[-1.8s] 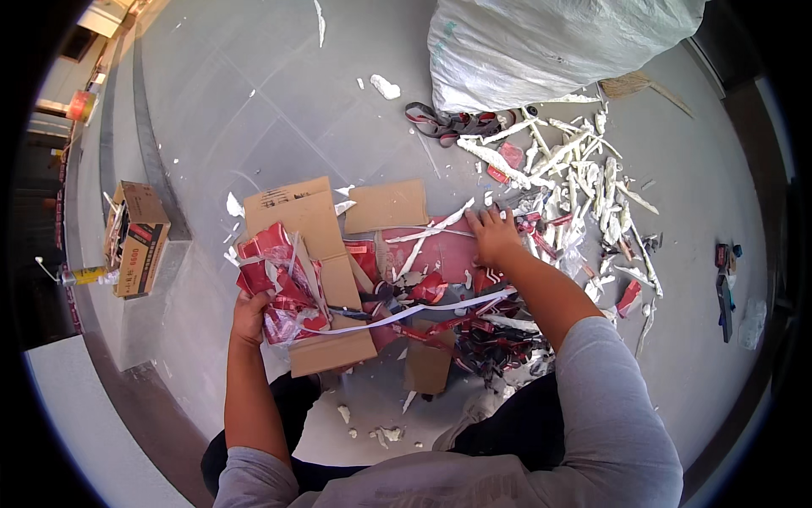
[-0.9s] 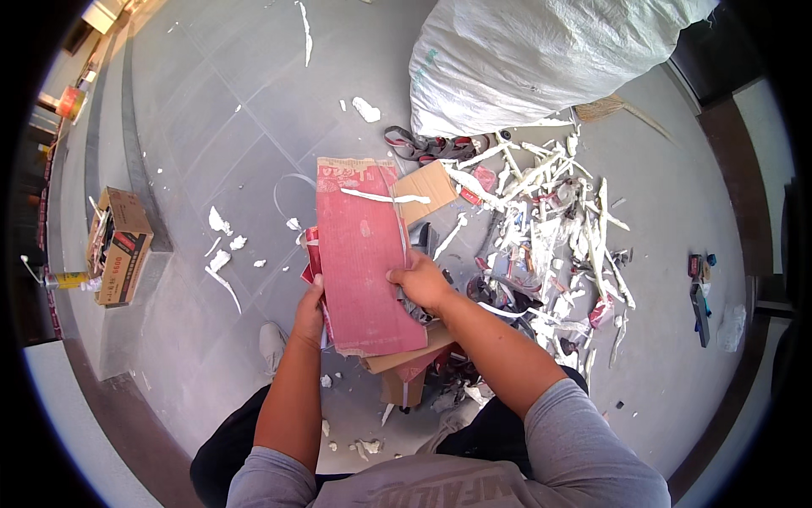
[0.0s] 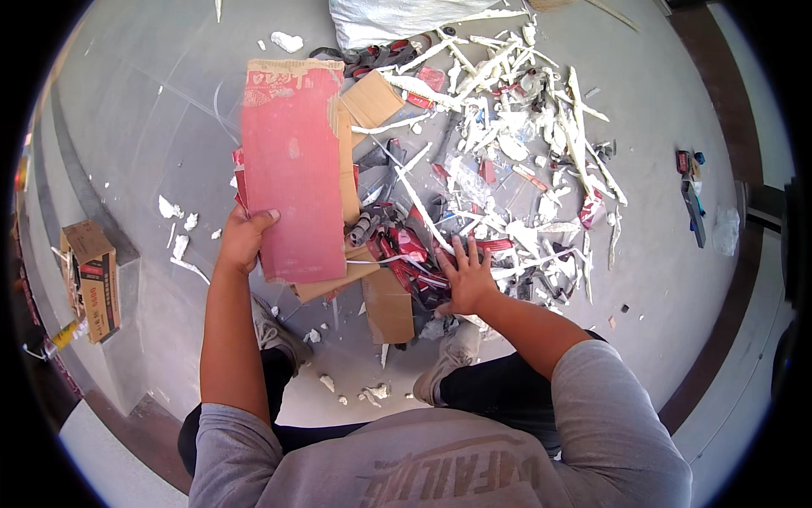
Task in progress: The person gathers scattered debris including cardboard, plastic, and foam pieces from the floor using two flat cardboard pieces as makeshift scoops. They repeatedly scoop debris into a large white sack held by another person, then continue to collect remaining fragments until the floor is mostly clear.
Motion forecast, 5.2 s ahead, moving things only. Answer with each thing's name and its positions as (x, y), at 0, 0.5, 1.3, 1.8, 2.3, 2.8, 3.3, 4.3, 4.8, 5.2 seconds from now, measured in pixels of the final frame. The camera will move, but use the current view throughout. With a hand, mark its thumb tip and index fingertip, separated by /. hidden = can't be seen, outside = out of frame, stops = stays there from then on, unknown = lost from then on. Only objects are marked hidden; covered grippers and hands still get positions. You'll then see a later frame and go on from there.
bunch of brown cardboard and red wrappers: (346, 190) (356, 178) hidden hidden hidden hidden hidden hidden hidden hidden
red cardboard sheet: (296, 171) (308, 147) hidden hidden hidden hidden hidden hidden hidden hidden
tangle of red and black tape: (416, 264) (448, 216) hidden hidden hidden hidden hidden hidden hidden hidden
bundle of white foam strips: (520, 114) (520, 114) (520, 114) (520, 114) (520, 114) (520, 114) (520, 114) (520, 114) (546, 131) (553, 182)
left hand: (273, 211)/(271, 191) (280, 184)/(280, 165) unknown
right hand: (441, 312)/(442, 250) (490, 233)/(487, 207) unknown

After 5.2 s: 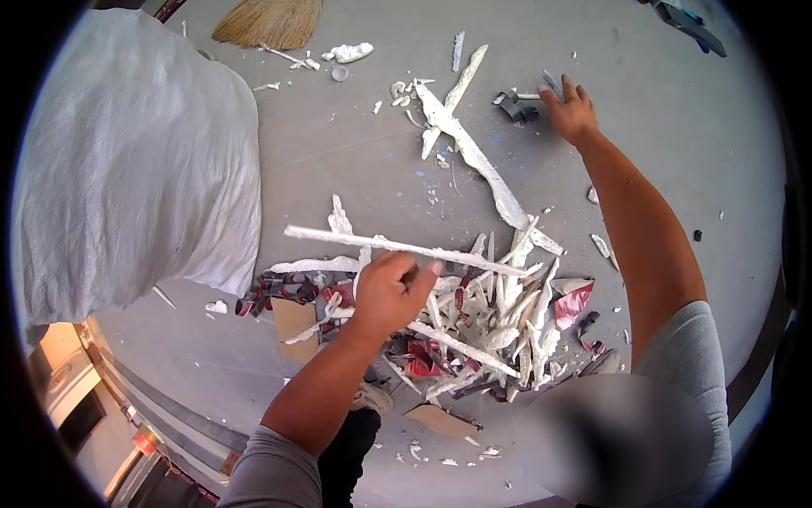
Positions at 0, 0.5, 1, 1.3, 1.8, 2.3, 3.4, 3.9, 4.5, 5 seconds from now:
bundle of white foam strips: (469, 298) (449, 280) (474, 309) (471, 307) (484, 299) (492, 324) hidden hidden hidden hidden
left hand: (434, 269)/(406, 283) (358, 80)/(327, 49) (474, 314)/(472, 280) (417, 297)/(403, 247) (481, 326)/(448, 290) (489, 371)/(477, 354) unknown
right hand: (544, 87)/(565, 78) (573, 214)/(588, 191) (509, 301)/(518, 273) (565, 345)/(583, 339) (511, 331)/(493, 324) (522, 364)/(488, 349) unknown

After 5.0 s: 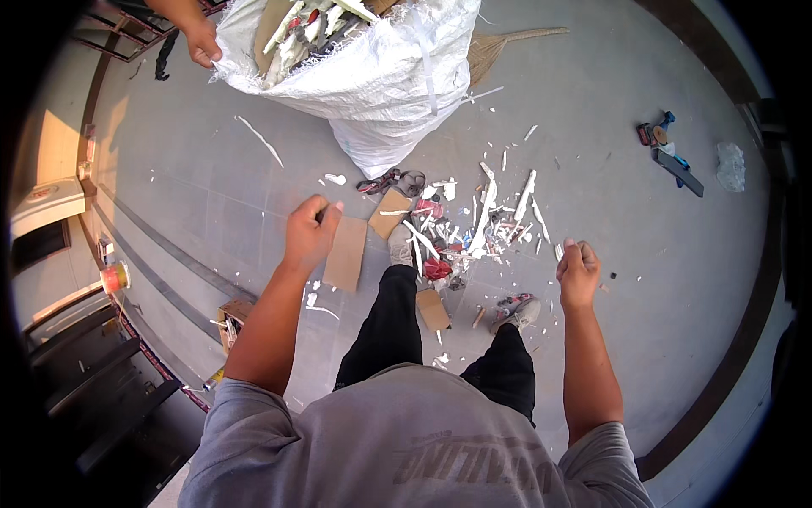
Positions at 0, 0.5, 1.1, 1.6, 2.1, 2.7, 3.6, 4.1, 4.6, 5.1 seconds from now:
small creased cardboard piece: (433, 310) (433, 310) (430, 307) (457, 312) (561, 239) (488, 221) (526, 233) (465, 252) (485, 276) (553, 229)
small rectangular cardboard piece: (390, 213) (390, 213) (390, 213) (391, 216) (347, 216) (424, 229) (424, 224) (433, 249) (462, 266) (492, 227)
bunch of foam strips and tape scraps: (463, 226) (463, 226) (463, 226) (463, 226) (463, 226) (452, 233) (456, 256) (449, 252) (473, 267) (522, 217)
left hand: (338, 205)/(325, 220) (392, 335)/(385, 339) (391, 288)/(388, 287) (379, 223)/(364, 205) (339, 230)/(339, 222) (404, 244)/(412, 226) (405, 240)/(412, 221) (435, 265)/(429, 248) (468, 285)/(459, 263) (520, 259)/(490, 200)
right hand: (571, 238)/(571, 263) (598, 342)/(597, 351) (432, 318)/(448, 313) (470, 316)/(473, 302) (571, 238)/(576, 244) (500, 232)/(500, 221) (534, 247)/(532, 234) (460, 267)/(470, 251) (470, 288)/(475, 273) (522, 258)/(532, 205)

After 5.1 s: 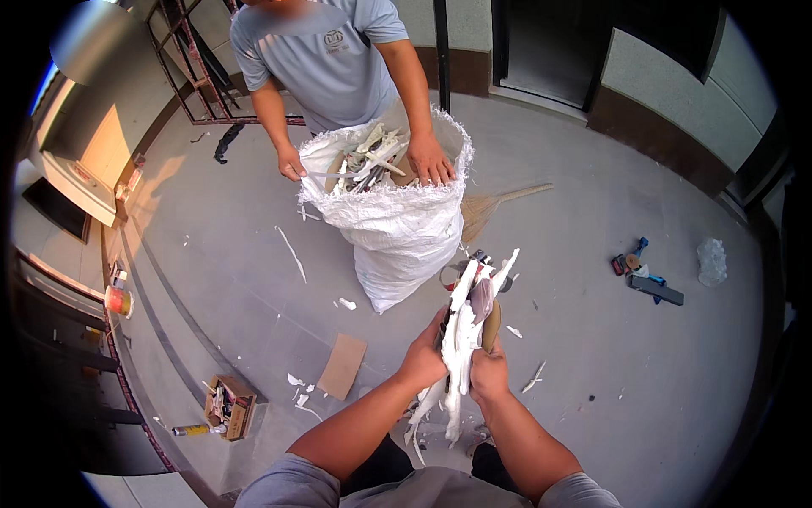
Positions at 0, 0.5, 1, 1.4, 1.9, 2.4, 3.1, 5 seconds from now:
small creased cardboard piece: (491, 326) (395, 111) (392, 184) (505, 289) outside outside outside (497, 349)
small rectangular cardboard piece: (445, 324) (347, 96) (373, 110) (330, 139) (380, 410) (366, 391) (374, 387) (451, 273)
bunch of foam strips and tape scraps: (467, 317) (364, 111) (377, 168) (377, 168) (377, 168) (377, 168) (377, 168) hidden
left hand: (463, 344)/(445, 306) (357, 113)/(362, 91) (347, 119)/(360, 108) (305, 171)/(324, 162) (353, 416)/(366, 406) (343, 395)/(355, 387) (354, 393)/(369, 382) (439, 288)/(442, 278)
right hand: (468, 348)/(478, 312) (358, 119)/(381, 102) (391, 177)/(403, 173) (505, 297)/(514, 292) outside outside outside (493, 364)/(499, 356)

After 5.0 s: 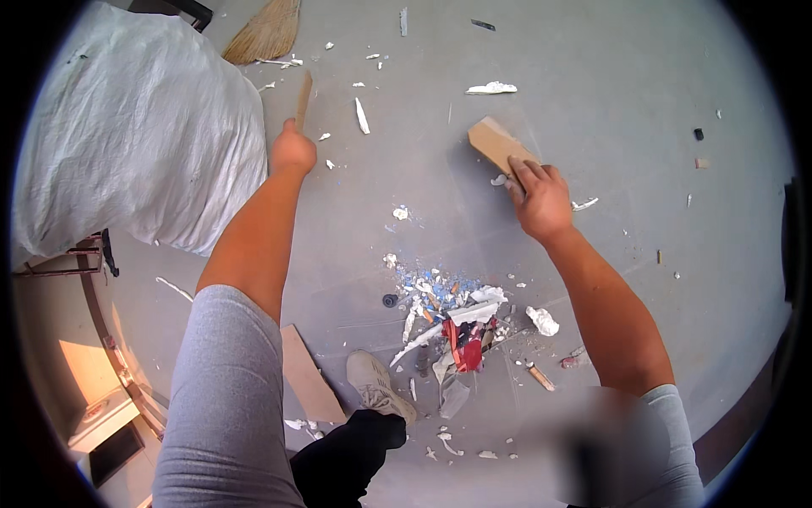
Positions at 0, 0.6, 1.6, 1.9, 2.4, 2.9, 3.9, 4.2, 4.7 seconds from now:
small creased cardboard piece: (504, 150) (533, 302) (533, 482) (512, 452) (523, 409) (593, 196) (483, 312) (525, 415) hidden
small rectangular cardboard piece: (303, 102) (442, 275) (392, 446) (417, 452) (440, 379) (381, 338) (439, 324) (445, 427) hidden
bunch of foam fragments and small litter: (459, 320) (462, 330) (453, 327) (453, 327) (459, 326) (460, 309) (462, 315) (489, 391) hidden
left hand: (308, 142)/(300, 123) (400, 303)/(422, 276) (400, 466)/(394, 458) (428, 467)/(431, 465) (460, 399)/(461, 390) (404, 361)/(383, 342) (462, 364)/(463, 329) (470, 480)/(482, 422) unknown
right hand: (520, 186)/(519, 162) (539, 344)/(541, 310) (515, 488)/(513, 486) (498, 454)/(500, 452) (512, 432)/(513, 420) (597, 237)/(607, 207) (498, 347)/(482, 314) (531, 457)/(520, 398) unknown

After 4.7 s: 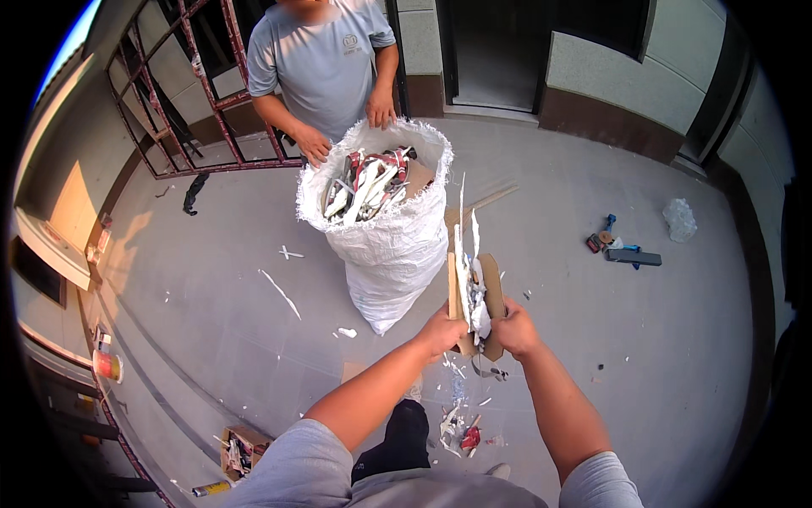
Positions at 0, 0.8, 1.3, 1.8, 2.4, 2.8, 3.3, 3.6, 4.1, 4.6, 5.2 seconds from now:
small creased cardboard piece: (491, 302) (418, 181) (558, 296) (522, 359) (406, 407) (364, 329) (364, 338) (391, 353) (431, 379) (410, 388) (464, 365)
small rectangular cardboard piece: (454, 298) (360, 349) (304, 375) (343, 487) (293, 406) (324, 428) (366, 447) (364, 442) (352, 434) (355, 406) (400, 414)
bunch of foam fragments and small litter: (473, 298) (380, 193) (375, 178) (375, 178) hidden hidden hidden hidden hidden hidden hidden
large brown cardboard sheet: (357, 375) (357, 375) (357, 375) (357, 375) (357, 375) (357, 375) (357, 375) (357, 375) (377, 409) (378, 388) (378, 388)
cluster of white foam scraps: (319, 425) (319, 425) (319, 425) (319, 425) (319, 425) (330, 437) (374, 442) (407, 446) stops
white foam chunk: (346, 333) (346, 333) (346, 333) (346, 333) (346, 333) (346, 333) (376, 365) (397, 386) (397, 393) (397, 401) (397, 401)
left hand: (465, 328)/(474, 300) (361, 163)/(364, 155) (321, 397)/(310, 376) (354, 505)/(350, 502) (296, 423)/(289, 413) (323, 445)/(320, 431) (368, 463)/(362, 449) (366, 460)/(360, 448) (355, 450)/(349, 437) (361, 422)/(357, 410) (399, 433)/(395, 419)
right hand: (495, 322)/(486, 297) (416, 180)/(417, 179) (567, 307)/(562, 299) (531, 360)/(527, 356) (413, 412)/(412, 408) (374, 335)/(373, 327) (378, 333)/(369, 333) (406, 347)/(396, 346) (446, 381)/(433, 377) (421, 392)/(416, 388) (468, 372)/(469, 363)

